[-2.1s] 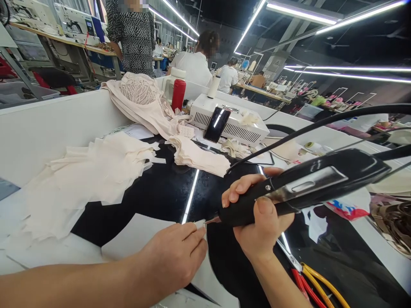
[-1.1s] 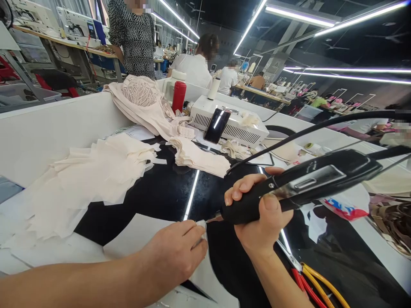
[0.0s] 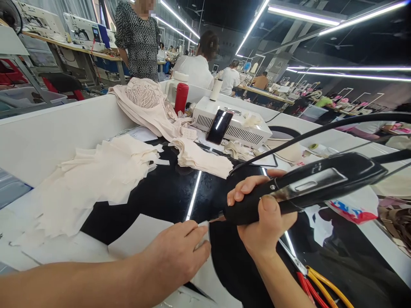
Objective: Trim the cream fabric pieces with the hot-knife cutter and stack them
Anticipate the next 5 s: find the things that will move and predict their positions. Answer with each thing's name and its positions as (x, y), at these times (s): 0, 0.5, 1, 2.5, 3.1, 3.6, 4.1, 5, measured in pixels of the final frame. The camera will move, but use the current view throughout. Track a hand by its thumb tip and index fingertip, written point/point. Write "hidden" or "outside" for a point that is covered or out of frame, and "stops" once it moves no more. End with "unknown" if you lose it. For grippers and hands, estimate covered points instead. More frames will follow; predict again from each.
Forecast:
black hot-knife cutter: (304, 187) (304, 187) (304, 187) (301, 181) (393, 245) (383, 240) (361, 232) (358, 229)
cream fabric piece: (167, 246) (167, 244) (167, 245) (162, 230) (164, 221) (160, 223) stops
left hand: (200, 241)/(205, 246) (196, 240)/(200, 250) (198, 241)/(201, 249) (196, 227)/(193, 231) (204, 234)/(210, 233) (209, 267)/(216, 252) (209, 267)/(217, 253) (208, 262)/(216, 250)
right hand: (261, 190)/(270, 174) (259, 191)/(269, 175) (258, 189)/(269, 175) (260, 177)/(271, 173) (306, 224)/(344, 201) (300, 229)/(336, 206) (293, 222)/(322, 200) (293, 219)/(320, 197)

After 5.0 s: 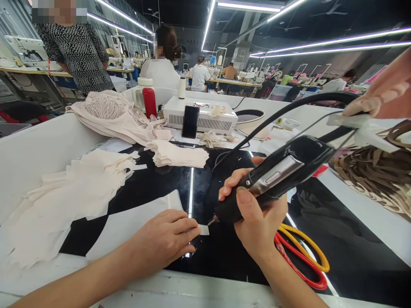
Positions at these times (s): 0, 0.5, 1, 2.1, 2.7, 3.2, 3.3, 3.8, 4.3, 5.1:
black hot-knife cutter: (275, 178) (275, 178) (275, 180) (284, 186) (283, 188) (251, 173) (252, 174) (266, 178) (268, 181) (261, 186)
left hand: (195, 246)/(201, 234) (197, 245)/(201, 234) (197, 245)/(201, 232) (189, 226)/(194, 228) (188, 226)/(193, 231) (193, 227)/(194, 232) (192, 227)/(194, 233) (191, 227)/(192, 232) (189, 226)/(194, 231) (189, 226)/(196, 230)
right hand: (234, 185)/(254, 162) (233, 187)/(254, 163) (232, 187)/(252, 163) (238, 196)/(258, 171) (240, 191)/(258, 168) (217, 180)/(236, 161) (218, 181)/(236, 161) (229, 183)/(249, 164) (229, 188)/(247, 167) (223, 195)/(241, 170)

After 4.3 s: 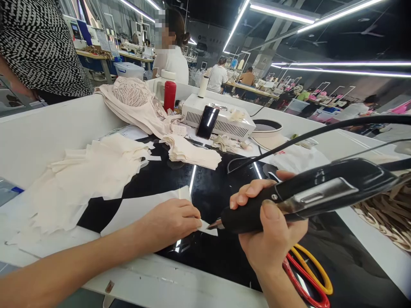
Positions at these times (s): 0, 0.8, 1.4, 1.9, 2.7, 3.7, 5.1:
black hot-knife cutter: (305, 195) (296, 199) (313, 206) (298, 205) (286, 175) (253, 164) (249, 164)
cream fabric piece: (154, 210) (154, 212) (153, 211) (158, 213) (170, 227) (176, 222) (173, 223)
left hand: (197, 224)/(200, 228) (197, 223)/(202, 228) (195, 224)/(199, 228) (200, 228)/(201, 227) (182, 223)/(180, 229) (189, 222)/(194, 201) (187, 224)/(195, 200)
right hand: (259, 195)/(278, 177) (252, 200)/(272, 179) (264, 203)/(288, 183) (255, 197)/(273, 183) (260, 169)/(274, 160) (232, 163)/(242, 160) (226, 165)/(239, 159)

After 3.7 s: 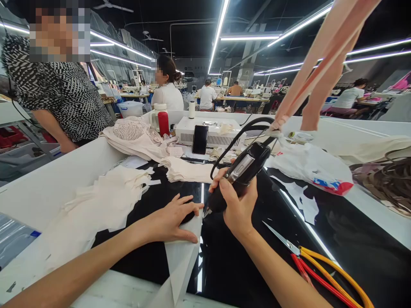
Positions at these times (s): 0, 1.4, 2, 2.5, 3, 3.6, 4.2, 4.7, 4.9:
black hot-knife cutter: (239, 175) (235, 176) (235, 175) (234, 175) (237, 181) (235, 183) (234, 185) (236, 182) (237, 181)
cream fabric piece: (183, 246) (180, 249) (180, 251) (179, 250) (179, 251) stops
left hand: (196, 244)/(199, 220) (195, 247)/(200, 219) (196, 244)/(201, 219) (196, 244)/(201, 220) (194, 247)/(199, 222) (193, 246)/(199, 222) (190, 246)/(196, 225) (188, 246)/(192, 232) (189, 245)/(193, 232)
right hand: (219, 177)/(229, 173) (214, 180)/(226, 172) (213, 180)/(226, 172) (211, 181)/(224, 173) (212, 187)/(226, 177) (211, 189)/(223, 178) (209, 189)/(222, 180) (212, 187)/(224, 180) (213, 186)/(226, 179)

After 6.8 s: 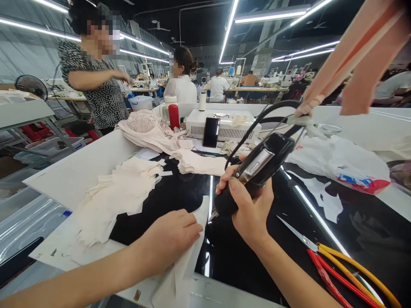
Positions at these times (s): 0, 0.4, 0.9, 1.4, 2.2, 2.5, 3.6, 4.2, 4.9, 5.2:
black hot-knife cutter: (253, 173) (255, 177) (253, 177) (256, 179) (283, 194) (292, 200) (245, 161) (238, 163) (247, 167) (245, 167)
cream fabric piece: (185, 252) (197, 225) (187, 225) (189, 227) (189, 236) (187, 235) (186, 240) stops
left hand: (197, 232)/(199, 236) (199, 235)/(198, 235) (195, 235)/(200, 233) (200, 237)/(201, 233) (200, 214)/(206, 216) (200, 214)/(205, 217) (198, 218)/(203, 219) stops
right hand: (228, 179)/(241, 173) (228, 178)/(241, 167) (225, 178)/(238, 170) (226, 179)/(240, 170) (245, 200)/(257, 180) (253, 205)/(265, 184) (220, 166)/(236, 155) (214, 167)/(229, 156) (220, 171)/(235, 160) (218, 172)/(233, 160)

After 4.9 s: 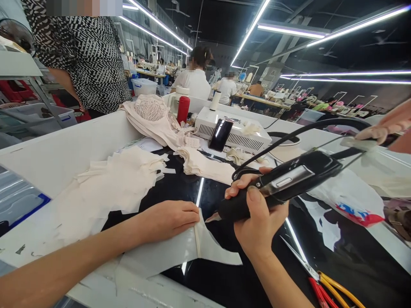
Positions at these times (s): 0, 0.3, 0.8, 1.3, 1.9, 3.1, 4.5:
black hot-knife cutter: (281, 185) (277, 185) (272, 187) (290, 193) (281, 196) (344, 237) (309, 214)
cream fabric piece: (180, 246) (180, 245) (179, 244) (175, 248) (174, 245) (174, 234) (169, 235)
left hand: (197, 224)/(200, 225) (194, 223)/(201, 226) (193, 222)/(201, 225) (200, 233)/(202, 236) (193, 234)/(204, 238) (207, 244)/(215, 249) (196, 247)/(210, 253)
right hand: (245, 183)/(261, 172) (243, 184)/(259, 172) (240, 185)/(257, 173) (254, 192)/(271, 180) (244, 194)/(262, 181) (288, 228)/(307, 210) (259, 211)/(280, 195)

